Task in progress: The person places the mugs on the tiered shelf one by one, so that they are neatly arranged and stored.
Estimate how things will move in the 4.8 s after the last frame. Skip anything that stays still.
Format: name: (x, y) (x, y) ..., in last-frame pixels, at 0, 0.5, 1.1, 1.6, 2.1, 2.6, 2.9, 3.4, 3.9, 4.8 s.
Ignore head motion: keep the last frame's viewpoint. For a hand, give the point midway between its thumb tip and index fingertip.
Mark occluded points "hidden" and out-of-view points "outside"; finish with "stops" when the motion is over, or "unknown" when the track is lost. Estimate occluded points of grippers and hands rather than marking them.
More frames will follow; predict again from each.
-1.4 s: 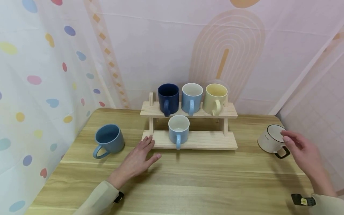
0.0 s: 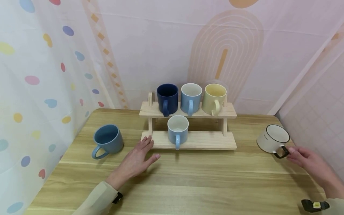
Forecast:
white mug with black rim and handle: (273, 139) (273, 139) (273, 139) (272, 134) (265, 131) (253, 129) (246, 129) (235, 128) (223, 129) (206, 130)
right hand: (276, 152) (270, 150) (270, 148) (270, 148) (262, 146) (251, 146) (244, 146) (232, 146) (219, 146) (199, 143)

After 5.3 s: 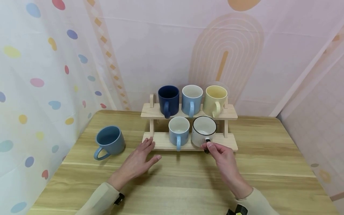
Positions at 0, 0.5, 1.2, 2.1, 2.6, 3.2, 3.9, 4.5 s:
right hand: (197, 143) (196, 143) (194, 142) (193, 143) (200, 142) (220, 139) (220, 149) (220, 150)

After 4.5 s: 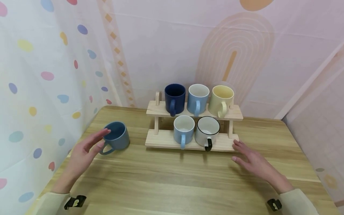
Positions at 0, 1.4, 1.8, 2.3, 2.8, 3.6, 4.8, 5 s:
teal blue mug: (116, 136) (116, 136) (116, 136) (121, 135) (127, 131) (145, 129) (160, 128) (162, 128)
left hand: (99, 136) (101, 148) (101, 148) (105, 148) (113, 148) (135, 144) (153, 141) (154, 141)

